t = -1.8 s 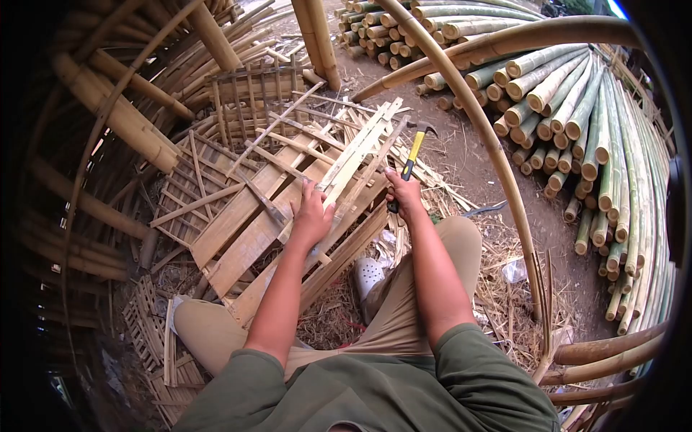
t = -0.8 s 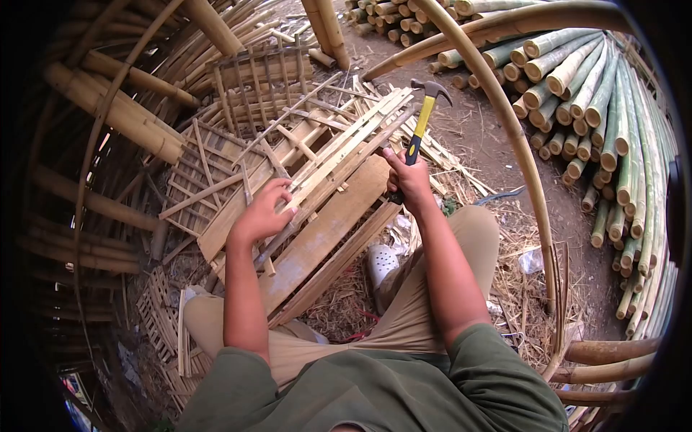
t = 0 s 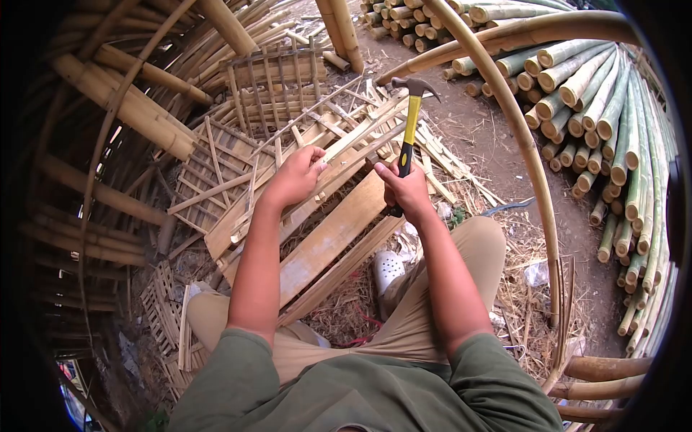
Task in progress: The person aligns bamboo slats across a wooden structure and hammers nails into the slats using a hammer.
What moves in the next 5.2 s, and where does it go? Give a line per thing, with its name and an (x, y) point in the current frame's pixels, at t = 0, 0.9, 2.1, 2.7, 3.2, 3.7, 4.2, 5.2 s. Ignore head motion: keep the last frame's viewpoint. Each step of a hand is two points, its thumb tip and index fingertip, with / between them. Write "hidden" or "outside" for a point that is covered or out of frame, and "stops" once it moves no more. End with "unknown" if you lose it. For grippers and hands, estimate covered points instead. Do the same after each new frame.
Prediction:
claw hammer with yellow and black handle: (409, 136) (403, 138) (402, 138) (401, 140) (401, 141) (401, 141) (399, 145) (403, 156)
bunch of loose pale bamboo slats: (335, 154) (333, 157) (333, 155) (331, 156) (331, 157) (331, 156) (332, 165) (327, 183)
left hand: (325, 164)/(321, 155) (335, 159)/(322, 151) (329, 157)/(318, 144) (328, 160)/(319, 147) (325, 162)/(318, 146) (327, 162)/(323, 147) (322, 169)/(329, 157) (311, 202)/(306, 186)
right hand: (376, 166)/(397, 175) (373, 170)/(394, 178) (374, 170)/(396, 181) (373, 173)/(396, 183) (373, 172)/(394, 183) (372, 174)/(395, 184) (371, 175)/(396, 187) (380, 187)/(400, 191)

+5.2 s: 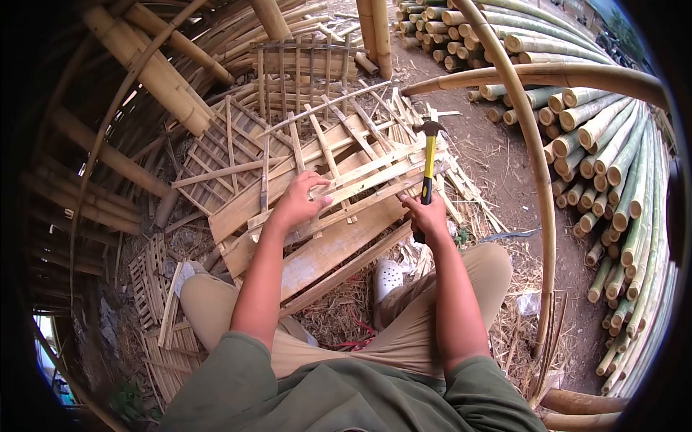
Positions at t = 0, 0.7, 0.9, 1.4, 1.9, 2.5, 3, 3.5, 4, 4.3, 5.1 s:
claw hammer with yellow and black handle: (428, 172) (437, 176) (444, 179) (444, 178) (448, 175) (453, 175) (456, 172) (464, 173) (459, 174) stops
bunch of loose pale bamboo slats: (349, 185) (352, 194) (354, 196) (355, 196) (357, 195) (357, 193) (360, 191) stops
left hand: (330, 201)/(327, 184) (334, 209)/(328, 199) (339, 214)/(331, 209) (338, 216)/(333, 210) (336, 211)/(333, 209) (337, 206)/(336, 200) (338, 205)/(339, 204) (353, 204)/(349, 194) (358, 206)/(348, 197) (354, 198)/(343, 188) (353, 207)/(348, 186)
right hand: (401, 197)/(420, 204) (415, 192)/(423, 207) (414, 190)/(427, 204) (413, 193)/(428, 207) (416, 183)/(431, 205) (419, 180)/(435, 198) (419, 175)/(434, 192) (426, 172)/(441, 190) (425, 172)/(439, 187) (421, 171)/(437, 188) (420, 176)/(436, 190)

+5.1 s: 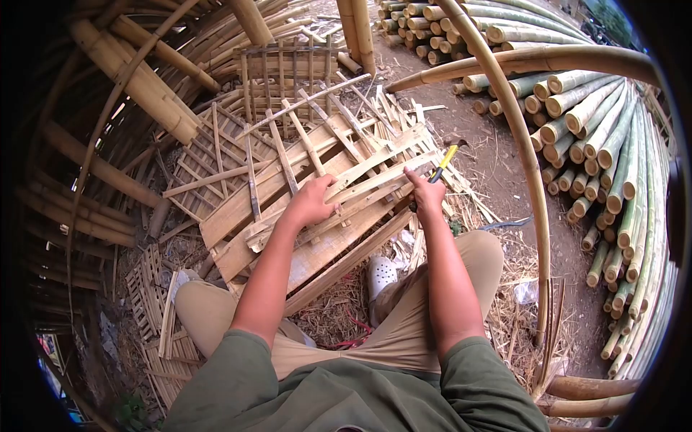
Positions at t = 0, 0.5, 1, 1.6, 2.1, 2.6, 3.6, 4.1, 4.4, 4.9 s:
claw hammer with yellow and black handle: (442, 166) (443, 166) (440, 166) (440, 167) (419, 186) (405, 195) (431, 189) (440, 177) (439, 169) (320, 204)
left hand: (339, 204)/(333, 183) (336, 205)/(337, 181) (335, 205)/(339, 183) (331, 203)/(339, 185) (329, 197)/(335, 177) (331, 199)/(336, 179) (341, 205)/(344, 186) (331, 209)/(333, 186) (267, 214)/(264, 191) (245, 241)/(233, 220)
right hand: (405, 169)/(422, 183) (405, 168)/(420, 187) (406, 168)/(418, 186) (408, 174)/(415, 186) (383, 194)/(401, 200) (372, 206)/(390, 209) (402, 192)/(406, 201) (415, 185)/(416, 204) (418, 178)/(420, 199) (336, 229)/(353, 230)

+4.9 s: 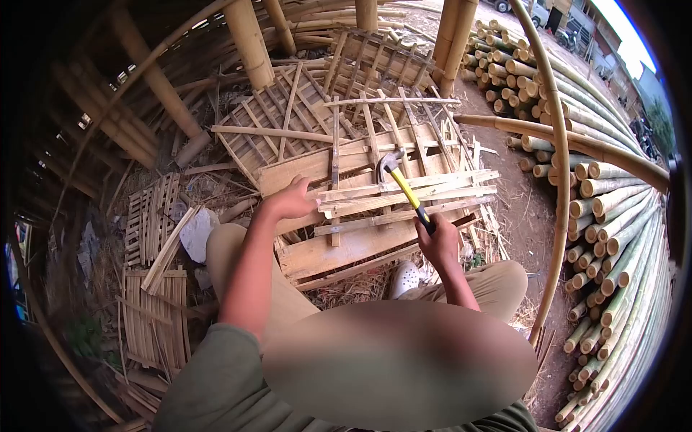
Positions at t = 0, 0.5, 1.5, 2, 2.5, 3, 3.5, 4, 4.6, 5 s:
claw hammer with yellow and black handle: (409, 194) (293, 222) (288, 224) (288, 223) (287, 223) (287, 224) (285, 223) (282, 225) (529, 109) (504, 173)
left hand: (318, 201)/(306, 177) (255, 212)/(249, 189) (269, 251)/(266, 250) (270, 255)/(265, 252) (269, 254)/(262, 250) (268, 254)/(261, 254) (263, 251)/(260, 256) (214, 245)/(224, 245) (266, 130)/(274, 141) (302, 174)/(303, 181)
right hand: (417, 220)/(428, 226) (309, 247)/(320, 249) (313, 254)/(313, 243) (314, 254)/(313, 240) (314, 255)/(312, 240) (314, 256)/(312, 240) (313, 253)/(313, 245) (312, 251)/(313, 246) (487, 103)/(487, 129) (488, 176)/(485, 192)

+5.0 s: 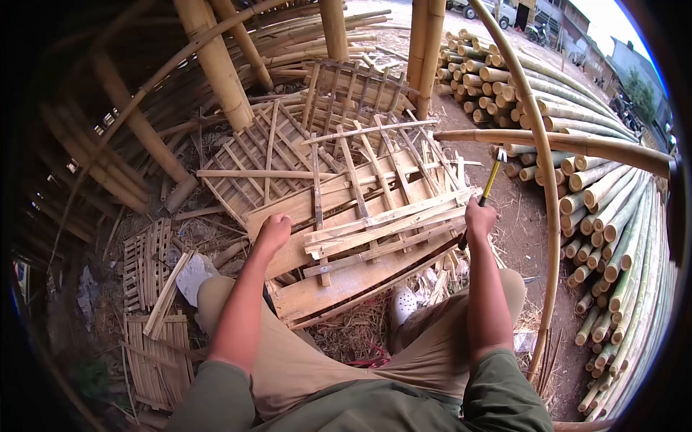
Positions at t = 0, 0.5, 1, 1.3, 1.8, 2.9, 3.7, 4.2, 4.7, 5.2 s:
claw hammer with yellow and black handle: (488, 188) (472, 191) (482, 159) (465, 144) (483, 165) (463, 183) (474, 195) (469, 189) (462, 186) (463, 186)
bamboo lattice frame: (381, 185) (381, 194) (376, 186) (364, 180) (368, 184) (374, 179) (390, 182) stops
bunch of loose pale bamboo slats: (395, 221) (397, 221) (404, 199) (396, 191) (406, 193) (419, 193) (432, 191) stops
left hand: (287, 217)/(289, 222) (311, 212)/(312, 221) (318, 213)/(317, 222) (325, 212)/(323, 219) (340, 218)/(337, 220) (364, 230)/(359, 229) (445, 201)/(445, 198) (443, 197)/(450, 191) (449, 202)/(450, 195) (446, 198)/(447, 189)
right hand: (472, 194)/(471, 211) (462, 199)/(467, 218) (468, 166)/(474, 185) (455, 148)/(461, 167) (469, 183)/(476, 197) (444, 196)/(448, 203) (452, 205)/(457, 212) (445, 201)/(455, 213) stops

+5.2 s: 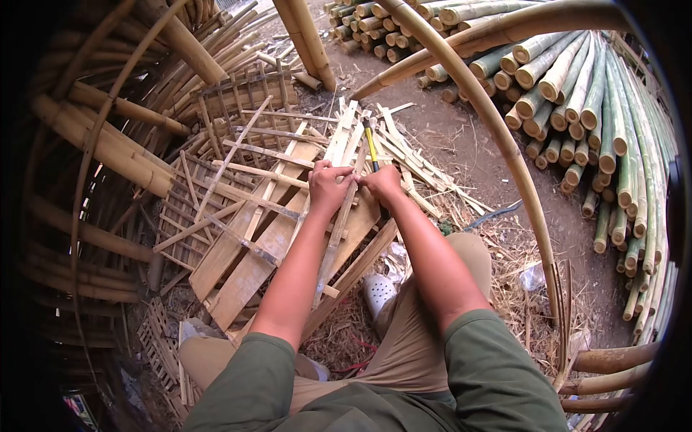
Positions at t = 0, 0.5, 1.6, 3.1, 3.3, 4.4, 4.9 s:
claw hammer with yellow and black handle: (372, 151) (385, 136) (378, 159) (362, 169) (365, 170) (361, 175) (360, 177)
bamboo lattice frame: (292, 183) (290, 184) (290, 184) (289, 192) (296, 192) (288, 204) (290, 203)
bunch of loose pale bamboo slats: (330, 175) (329, 177) (329, 177) (322, 200) (311, 227) stops
left hand: (354, 176)/(351, 165) (352, 178)/(351, 168) (342, 181)/(342, 175) (346, 206)/(346, 202) (349, 207)/(346, 203) outside outside
right hand: (355, 180)/(374, 185) (381, 156)/(391, 175) (364, 188)/(377, 185) (355, 202)/(370, 200) (362, 205)/(375, 202) (363, 209)/(373, 208) (360, 212)/(370, 210)

